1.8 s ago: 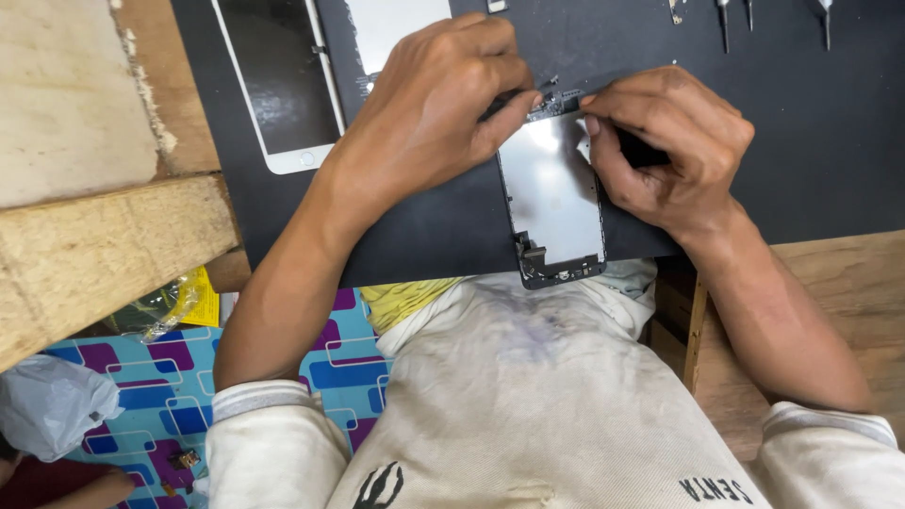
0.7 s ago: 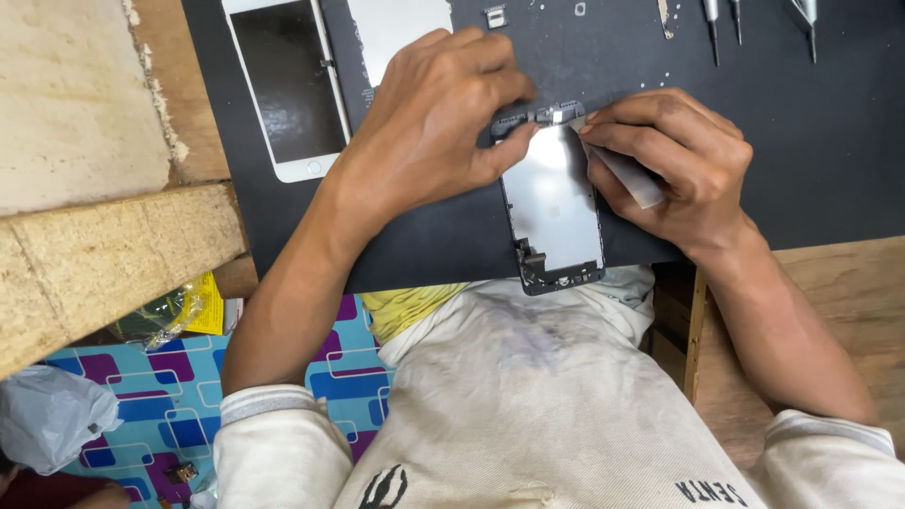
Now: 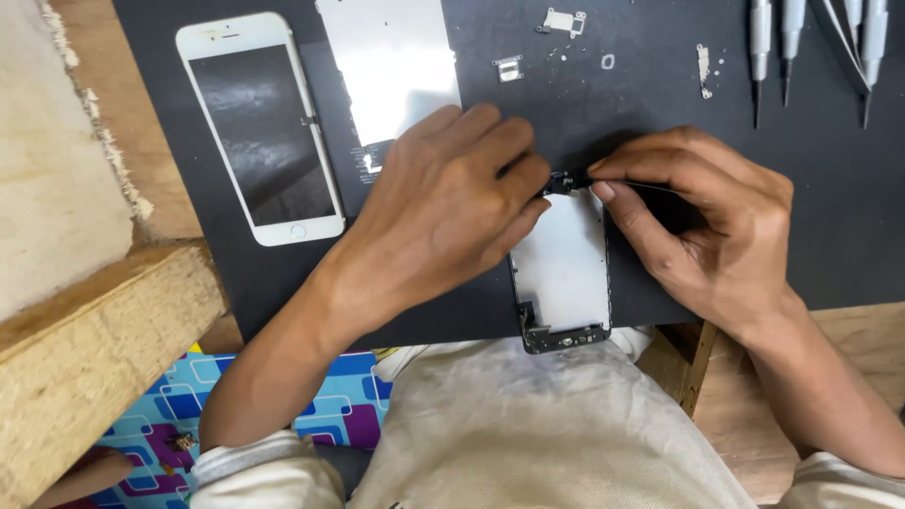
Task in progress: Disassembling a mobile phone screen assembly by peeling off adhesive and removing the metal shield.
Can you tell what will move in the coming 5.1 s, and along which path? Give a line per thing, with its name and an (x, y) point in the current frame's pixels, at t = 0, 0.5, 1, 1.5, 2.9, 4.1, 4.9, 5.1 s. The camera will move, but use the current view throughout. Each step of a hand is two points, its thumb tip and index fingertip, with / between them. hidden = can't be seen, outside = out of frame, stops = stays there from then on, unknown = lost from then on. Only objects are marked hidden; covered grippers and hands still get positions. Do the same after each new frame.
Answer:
thin flat metal pry tool: (639, 184) (618, 162) (610, 155) (619, 148) (609, 145) stops
black front camera flex cable: (560, 182) (562, 181) (561, 183) (559, 181) (557, 179) (557, 182) (551, 197) (547, 199)
left hand: (541, 200)/(516, 183) (522, 159)/(516, 184) (521, 162)/(519, 180) (516, 157)/(516, 182) (509, 148)/(508, 183) (516, 156)/(512, 184) (537, 189)/(517, 193) (535, 181)/(514, 193)
right hand: (595, 180)/(600, 173) (577, 174)/(596, 163) (564, 168)/(597, 166) (560, 165)/(598, 174) (556, 169)/(605, 176) (562, 167)/(590, 160) (565, 169)/(588, 168) (570, 170)/(586, 169)

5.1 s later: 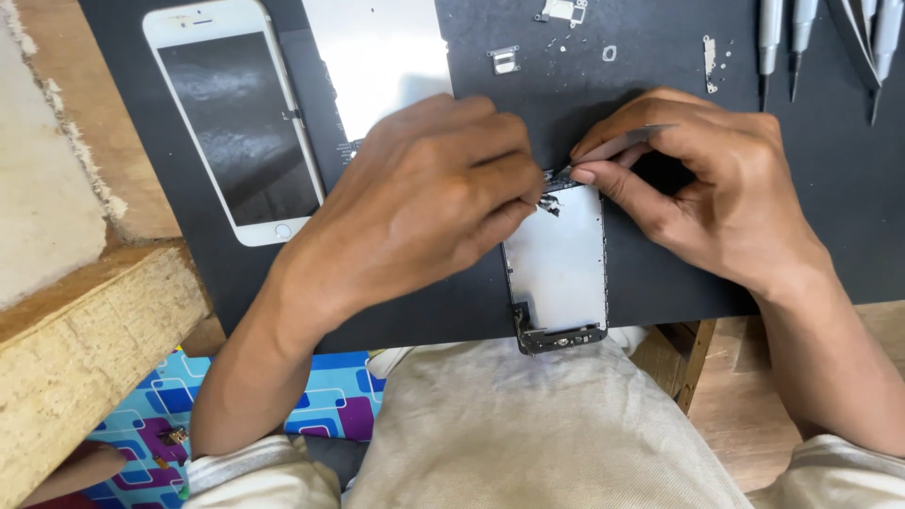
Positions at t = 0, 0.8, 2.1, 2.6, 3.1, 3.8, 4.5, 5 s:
thin flat metal pry tool: (617, 146) (692, 146) (637, 225) (573, 225) (553, 204) (558, 180) (578, 214) (800, 207)
black front camera flex cable: (549, 202) (559, 165) (582, 190) (579, 166) (571, 157) (571, 166) (573, 164) (569, 155)
left hand: (536, 183)/(515, 195) (551, 146)/(515, 164) (547, 195)/(533, 189) (544, 158)/(524, 175) (535, 157)/(519, 167) (519, 157)/(504, 185) (531, 162)/(521, 178) (543, 125)/(505, 167)
right hand: (573, 171)/(590, 170) (684, 193)/(662, 207) (594, 212)/(586, 201) (535, 213)/(574, 191) (541, 191)/(591, 180) (579, 199)/(568, 178) (561, 201)/(589, 187) (756, 213)/(703, 223)

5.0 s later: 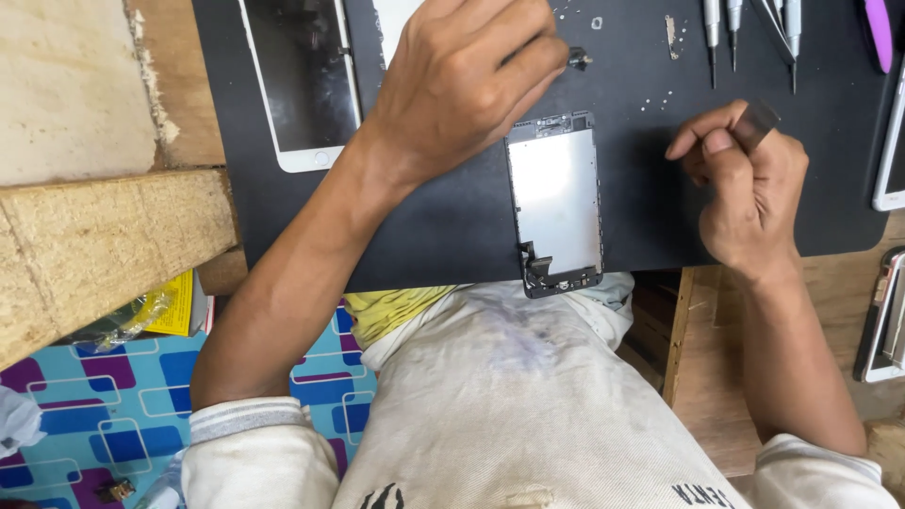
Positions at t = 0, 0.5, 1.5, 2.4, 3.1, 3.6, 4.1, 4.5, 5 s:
thin flat metal pry tool: (751, 127) (697, 143) (605, 146) (566, 119) (559, 124) (650, 72) (597, 134) (557, 132) (565, 126)
black front camera flex cable: (577, 58) (568, 84) (553, 88) (544, 88) stops
left hand: (559, 27)/(528, 65) (557, 57)/(515, 99) (519, 141)/(504, 153) (542, 156)/(536, 138) (537, 156)/(517, 153) (530, 151)/(547, 137) (541, 154)/(540, 133) (540, 156)/(506, 165) (540, 154)/(516, 154)
right hand: (718, 134)/(677, 157) (678, 148)/(637, 155) (635, 156)/(587, 128) (571, 132)/(571, 116) (578, 136)/(587, 107) (651, 103)/(622, 124) (587, 139)/(573, 122) (569, 145)/(571, 117) (586, 140)/(582, 98)

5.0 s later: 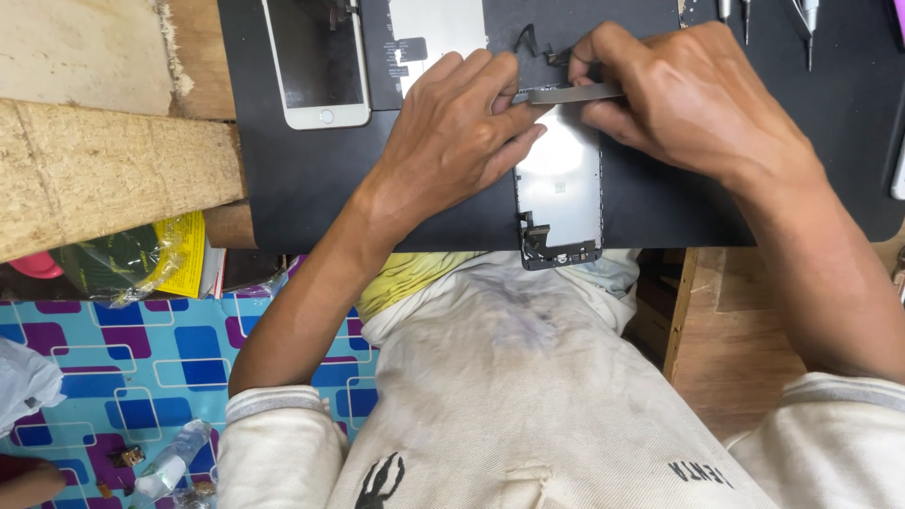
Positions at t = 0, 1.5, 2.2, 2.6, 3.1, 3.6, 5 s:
thin flat metal pry tool: (573, 95) (626, 67) (619, 70) (640, 62) (678, 38) (594, 88) (591, 90)
left hand: (545, 118)/(520, 117) (543, 107)/(544, 97) (543, 101)/(526, 106) (543, 99)/(529, 102) (548, 112)/(544, 90) (551, 111)/(539, 98) (550, 117)/(538, 103)
right hand: (594, 110)/(591, 66) (587, 68)/(591, 74) (583, 69)/(586, 74) (598, 67)/(604, 67) (651, 49)/(642, 60) (581, 95)/(578, 80) (573, 109)/(580, 83)

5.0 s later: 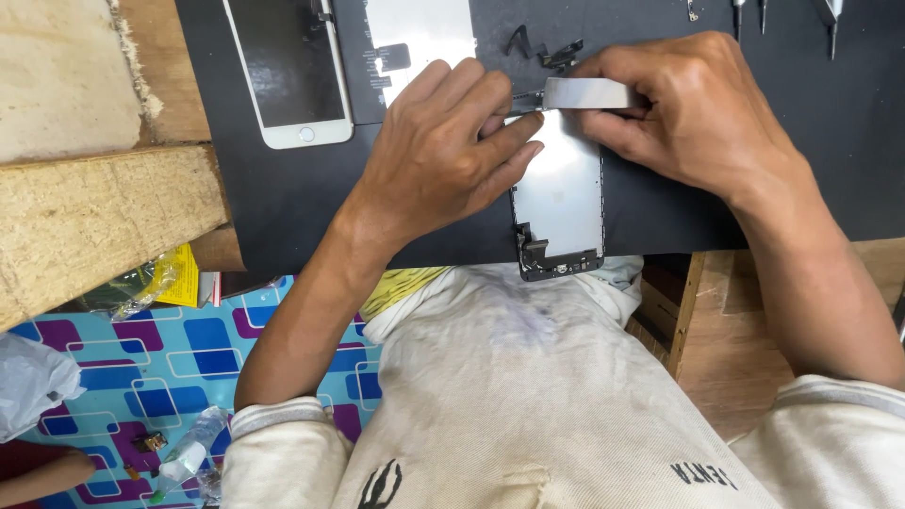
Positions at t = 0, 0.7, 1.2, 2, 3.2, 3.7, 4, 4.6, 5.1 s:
thin flat metal pry tool: (590, 93) (554, 98) (559, 94) (572, 93) (635, 61) (569, 88) (547, 97) stops
left hand: (544, 132)/(531, 117) (539, 128)/(524, 119) (534, 124)/(522, 119) (546, 134)/(522, 121) (564, 154)/(539, 108) (568, 159)/(539, 110) (564, 154)/(528, 120) (563, 161)/(527, 120) (571, 186)/(529, 112)
right hand: (570, 115)/(578, 85) (574, 104)/(583, 71) (574, 113)/(584, 71) (572, 122)/(583, 81) (593, 92)/(608, 85) (570, 108)/(571, 81) (574, 92)/(596, 85) (573, 107)/(580, 95) (571, 104)/(578, 94)

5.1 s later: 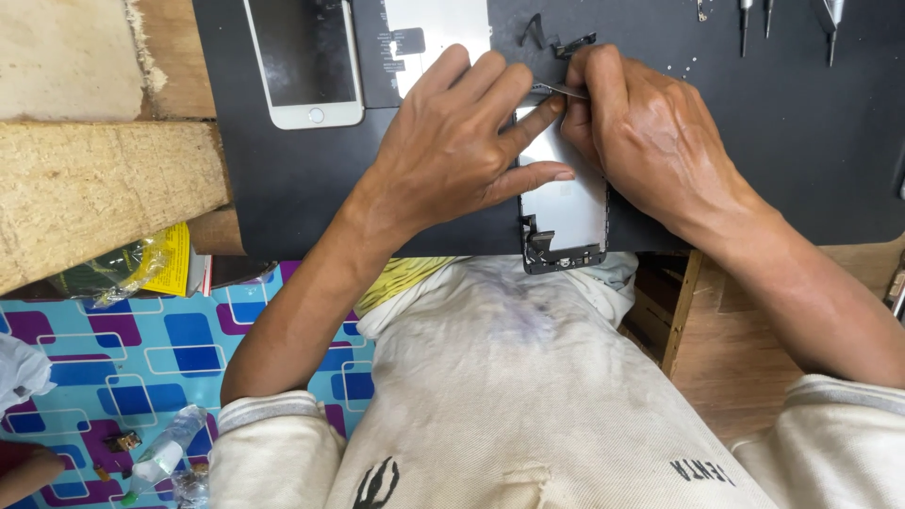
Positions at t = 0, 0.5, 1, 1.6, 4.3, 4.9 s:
thin flat metal pry tool: (561, 91) (599, 63) (672, 115) hidden outside hidden
left hand: (584, 173)/(545, 99) (575, 153)/(540, 110) (628, 160)/(634, 151) (485, 134)/(500, 118) unknown
right hand: (583, 95)/(591, 85) (599, 91)/(610, 57) (624, 144)/(618, 144) outside/(886, 17) (892, 12)/(861, 18) outside

